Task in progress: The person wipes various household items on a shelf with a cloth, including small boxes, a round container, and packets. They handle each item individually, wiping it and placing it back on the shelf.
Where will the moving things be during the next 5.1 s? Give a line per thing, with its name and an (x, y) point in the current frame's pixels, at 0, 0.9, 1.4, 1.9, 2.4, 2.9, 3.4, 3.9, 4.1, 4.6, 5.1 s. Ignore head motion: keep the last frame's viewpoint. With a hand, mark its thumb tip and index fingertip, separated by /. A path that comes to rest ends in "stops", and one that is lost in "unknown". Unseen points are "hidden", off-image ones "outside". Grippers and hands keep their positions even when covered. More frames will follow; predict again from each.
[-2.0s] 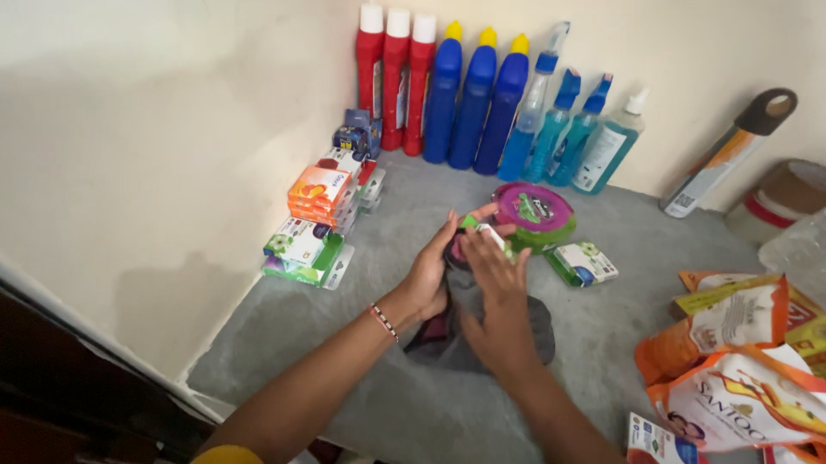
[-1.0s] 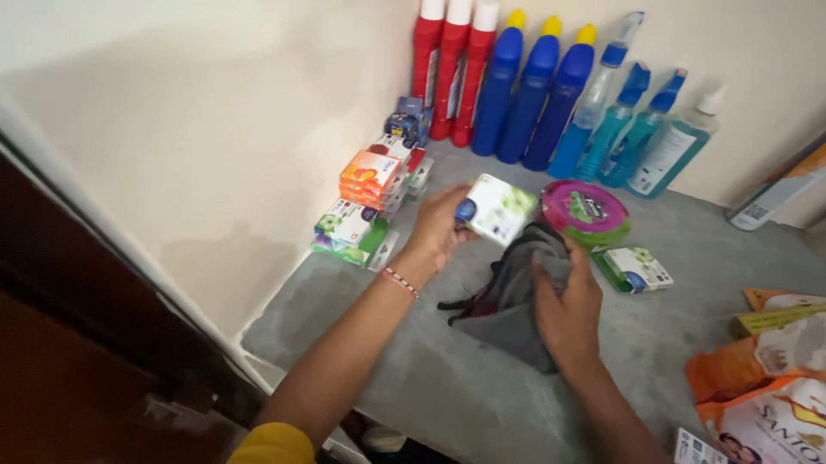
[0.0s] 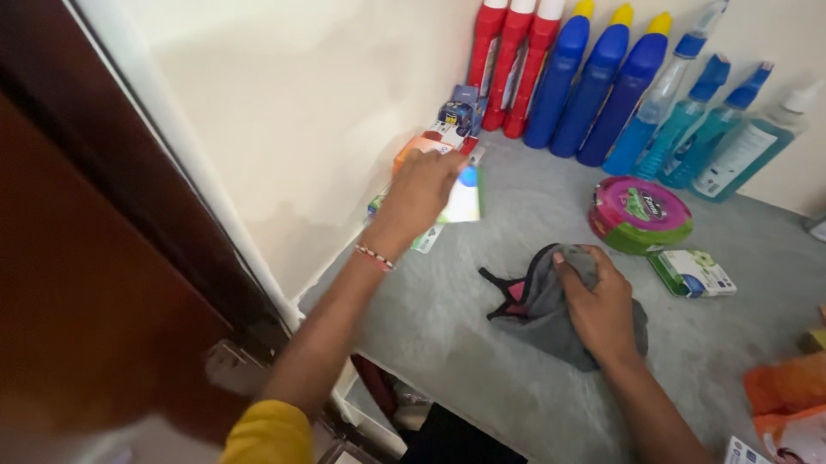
grey and pink cloth: (555, 309) (560, 312) (558, 310) (548, 302) (553, 320) (558, 316) (539, 380) outside outside outside outside
green and white air freshener box: (458, 193) (415, 204) (412, 198) (404, 222) stops
left hand: (456, 175)/(461, 168) (409, 229)/(405, 201) (408, 225)/(398, 198) (495, 281)/(511, 265) (498, 300)/(503, 294) (504, 313)/(507, 307) (508, 369)/(501, 331) outside outside outside outside
right hand: (559, 257)/(568, 253) (554, 264)/(566, 259) (551, 267)/(563, 260) (507, 327)/(556, 254) (520, 315)/(555, 281) (529, 339)/(563, 293) (537, 397)/(564, 364) outside outside outside outside

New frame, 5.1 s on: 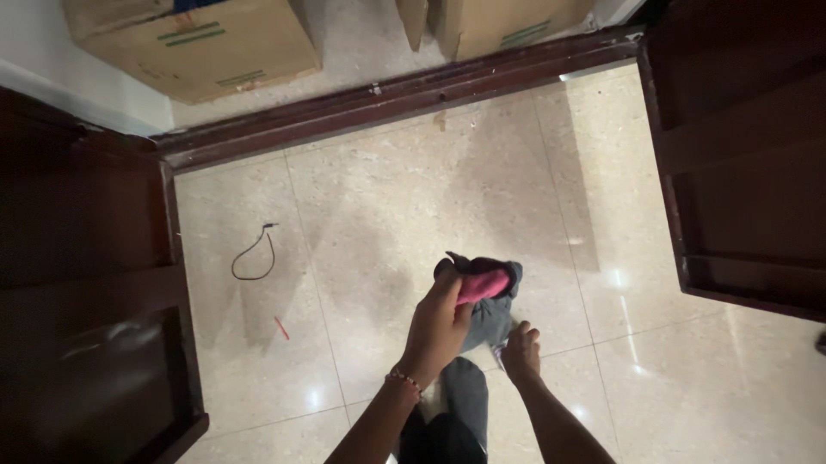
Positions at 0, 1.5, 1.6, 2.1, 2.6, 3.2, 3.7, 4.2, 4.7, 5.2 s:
grey and pink cloth: (484, 299) (502, 414) (495, 394) (807, 32) hidden hidden outside hidden hidden outside
purple and white air freshener box: (499, 352) (487, 271) (447, 233) hidden hidden hidden hidden hidden hidden hidden
left hand: (469, 296)/(464, 281) (447, 267)/(467, 256) (405, 239)/(444, 237) unknown
right hand: (503, 339)/(524, 322) (540, 351)/(498, 271) (511, 411)/(495, 294) unknown

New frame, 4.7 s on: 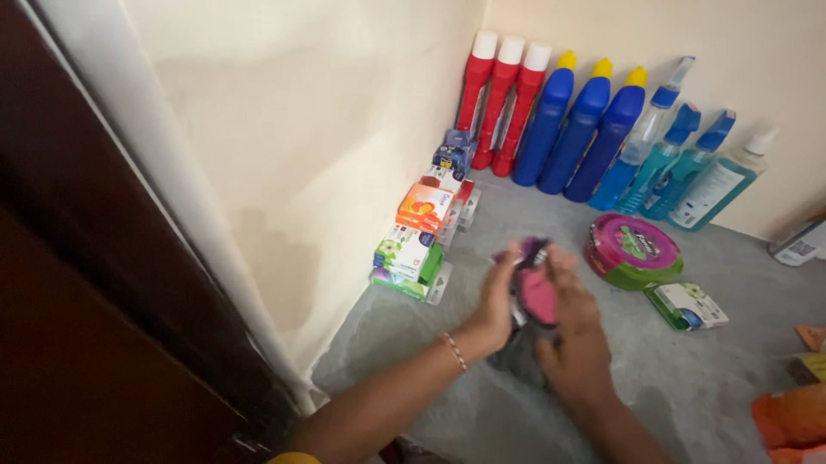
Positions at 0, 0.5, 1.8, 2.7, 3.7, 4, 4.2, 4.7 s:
grey and pink cloth: (529, 316) (550, 320) (552, 351) (550, 351) (535, 391) (573, 334) (599, 320) (573, 321)
green and white air freshener box: (688, 305) (688, 305) (688, 305) (688, 305) (710, 300) (539, 231) (533, 265) (537, 299)
purple and white air freshener box: (519, 264) (523, 281) (433, 266) (406, 254) stops
left hand: (511, 243)/(553, 247) (499, 242)/(552, 252) (439, 299)/(440, 234) (481, 283)/(478, 270) (713, 347)/(667, 288) (575, 259)/(529, 221) (557, 270)/(542, 257) (513, 250)/(559, 266)
right hand: (540, 331)/(552, 265) (572, 333)/(569, 270) (540, 387)/(518, 336) (518, 376)/(518, 319) (518, 373)/(524, 339) (592, 294)/(623, 269) (618, 294)/(666, 261) (583, 312)/(578, 272)

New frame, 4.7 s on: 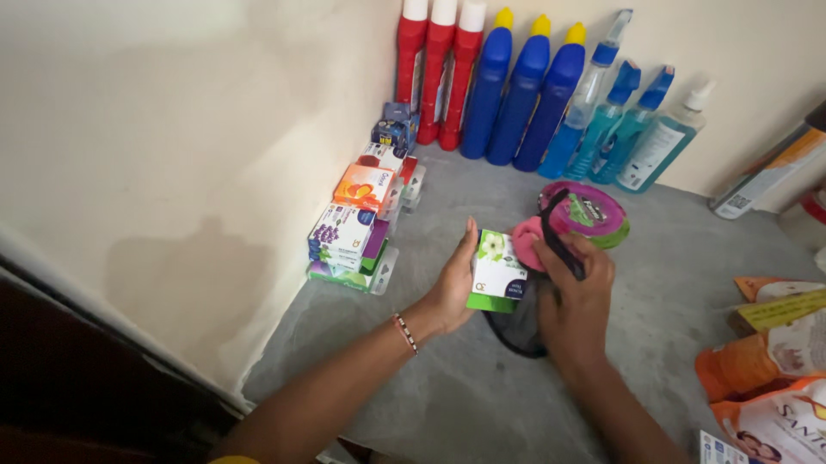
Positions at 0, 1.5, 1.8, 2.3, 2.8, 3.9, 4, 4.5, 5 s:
grey and pink cloth: (532, 294) (506, 305) (525, 311) (519, 305) (522, 306) (506, 317) (504, 316) (513, 307) (531, 316)
green and white air freshener box: (498, 271) (464, 240) (477, 254) (484, 274) (496, 293) (473, 262) (472, 257) (470, 246) (515, 279)
left hand: (468, 222)/(517, 236) (423, 201)/(488, 216) (450, 217)/(473, 223) (484, 233)/(509, 240) (522, 266)/(514, 244) (449, 216)/(498, 215) (446, 212)/(493, 215) (441, 211)/(483, 210) (503, 266)/(518, 278)
right hand: (542, 284)/(535, 243) (510, 306)/(508, 273) (525, 301)/(550, 264) (524, 284)/(544, 250) (535, 276)/(543, 251) (524, 294)/(531, 273) (513, 303)/(526, 273) (520, 295)/(540, 262) (555, 268)/(564, 252)

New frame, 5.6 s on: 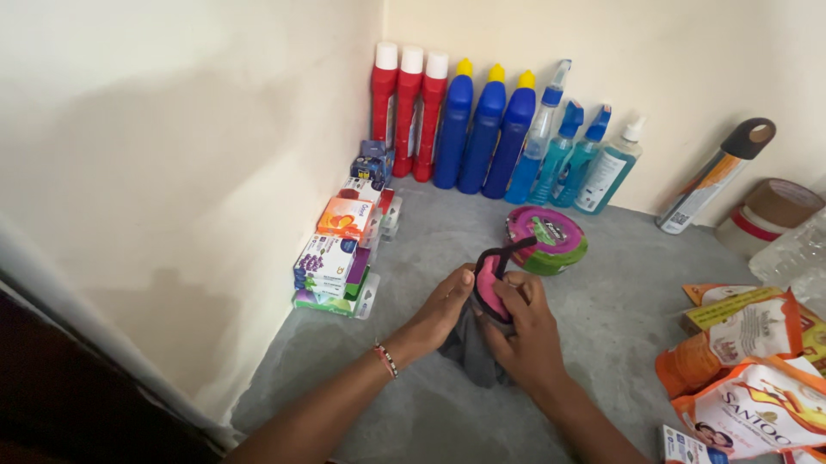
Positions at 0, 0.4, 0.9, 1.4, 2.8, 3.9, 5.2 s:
grey and pink cloth: (484, 322) (497, 322) (487, 322) (479, 324) (494, 322) (490, 331) (511, 369)
green and white air freshener box: (479, 292) (475, 293) (471, 301) (450, 278) (452, 268) (356, 247) (324, 257)
red and white air freshener box: (692, 447) (692, 447) (692, 447) (692, 447) (692, 447) hidden outside
left hand: (467, 276)/(488, 272) (461, 269)/(484, 291) (450, 265)/(488, 283) (416, 240)/(450, 258) (439, 300)/(445, 243) (363, 252)/(331, 198) outside
right hand: (482, 319)/(493, 283) (503, 301)/(511, 276) (492, 311)/(495, 279) (468, 321)/(478, 285) (496, 288)/(513, 284) (489, 302)/(506, 298) (436, 403)/(431, 392)

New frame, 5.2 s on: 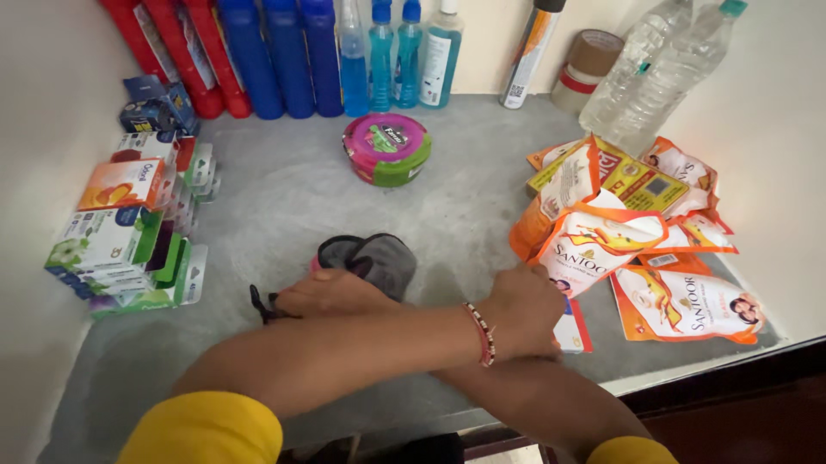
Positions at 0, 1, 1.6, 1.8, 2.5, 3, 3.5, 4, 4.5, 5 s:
grey and pink cloth: (361, 268) (295, 229) (301, 229) (303, 234) (296, 237) (325, 222) (297, 231) (314, 222) (309, 238) (305, 235)
red and white air freshener box: (569, 327) (253, 177) (233, 195) (225, 186) (235, 189) (264, 172) (255, 166) (238, 201) (222, 175) (237, 193)
left hand: (551, 359)/(536, 314) (227, 172)/(290, 168) (243, 185)/(287, 167) (261, 194)/(283, 168) (210, 178)/(272, 167) (250, 166)/(286, 161) (261, 175)/(284, 173) (296, 191)/(286, 177) (268, 181)/(262, 155) (271, 175)/(275, 169)
right hand: (292, 329)/(286, 320) (278, 239)/(270, 174) (295, 224)/(290, 176) (312, 232)/(289, 186) (295, 250)/(260, 205) (336, 195)/(331, 152) (315, 231)/(278, 199) (320, 199)/(301, 157) (289, 216)/(283, 188) (300, 211)/(296, 185)

